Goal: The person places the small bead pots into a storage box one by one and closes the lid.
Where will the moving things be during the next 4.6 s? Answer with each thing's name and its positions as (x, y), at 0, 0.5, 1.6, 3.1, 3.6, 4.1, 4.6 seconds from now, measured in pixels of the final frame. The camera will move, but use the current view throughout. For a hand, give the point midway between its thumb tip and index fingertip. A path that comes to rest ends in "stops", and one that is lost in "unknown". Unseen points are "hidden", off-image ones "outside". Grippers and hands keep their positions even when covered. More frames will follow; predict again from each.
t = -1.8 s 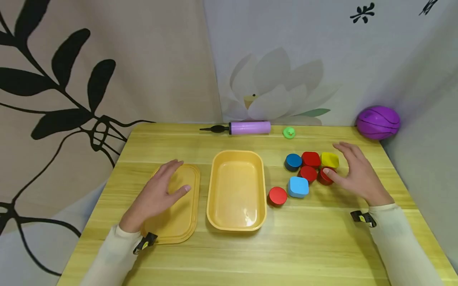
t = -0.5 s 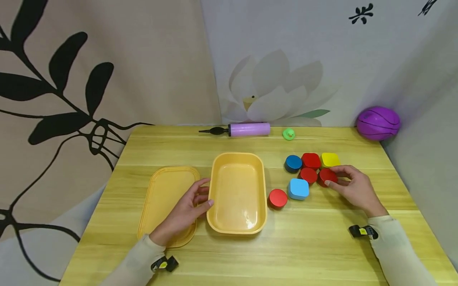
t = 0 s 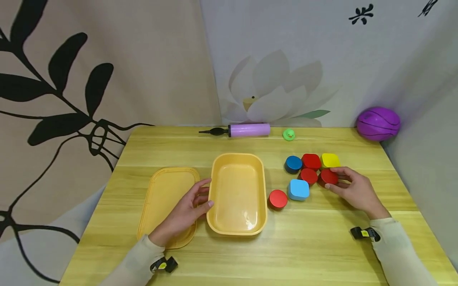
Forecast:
round red bead pot: (328, 178) (327, 173) (261, 180) (224, 218) stops
right hand: (323, 178) (322, 174) (256, 183) (218, 219) (228, 205) (248, 186) (285, 166)

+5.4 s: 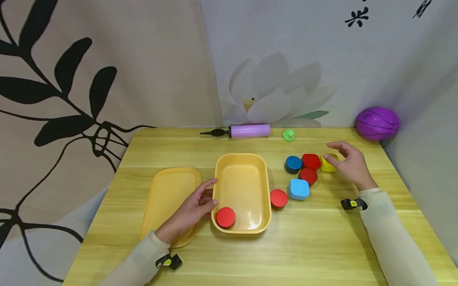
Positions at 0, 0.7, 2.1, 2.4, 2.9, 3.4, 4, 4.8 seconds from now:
square yellow bead pot: (328, 163) (328, 162) (323, 155) (312, 157) (283, 168) (258, 187) (247, 212) (245, 218)
right hand: (321, 150) (322, 158) (320, 152) (308, 155) (278, 167) (253, 186) (240, 213) (237, 214)

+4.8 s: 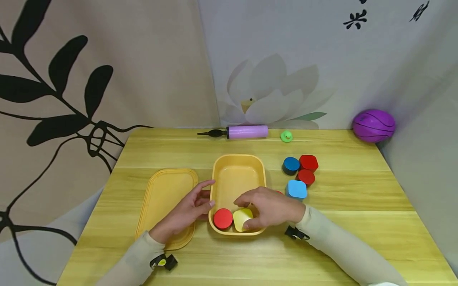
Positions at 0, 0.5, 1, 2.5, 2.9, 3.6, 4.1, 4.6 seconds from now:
square red bead pot: (308, 163) (308, 163) (308, 163) (309, 162) (309, 161) (309, 161) (289, 164) (255, 174)
right hand: (235, 216) (241, 197) (265, 173) (306, 161) (306, 159) (307, 158) (286, 163) (251, 171)

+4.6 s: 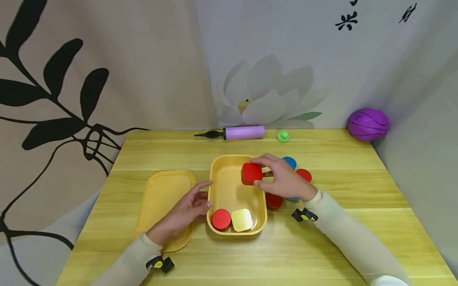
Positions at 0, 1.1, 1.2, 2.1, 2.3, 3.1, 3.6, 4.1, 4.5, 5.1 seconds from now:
square red bead pot: (251, 173) (221, 197) stops
right hand: (248, 171) (217, 197) (217, 196) (227, 181) (233, 177) (279, 164) (299, 167) (297, 176) (298, 175) (297, 169)

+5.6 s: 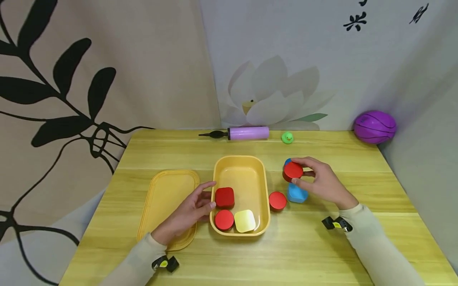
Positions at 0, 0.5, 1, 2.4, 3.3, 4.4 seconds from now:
round red bead pot: (293, 172) (270, 174) (250, 182) (244, 201) stops
right hand: (287, 170) (264, 173) (245, 181) (235, 199) (249, 184) (290, 185)

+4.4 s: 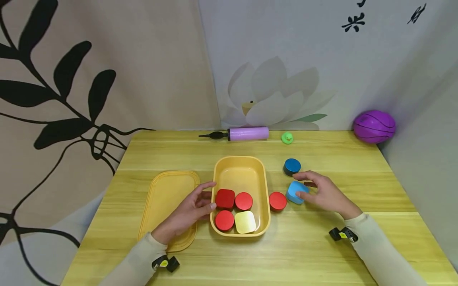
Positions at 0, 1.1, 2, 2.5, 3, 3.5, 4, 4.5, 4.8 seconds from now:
square light blue bead pot: (297, 192) (296, 187) (275, 172) (253, 166) (233, 171) (227, 180) stops
right hand: (290, 185) (290, 186) (269, 172) (248, 165) (229, 170) (222, 180) (221, 179) (230, 172) (245, 168)

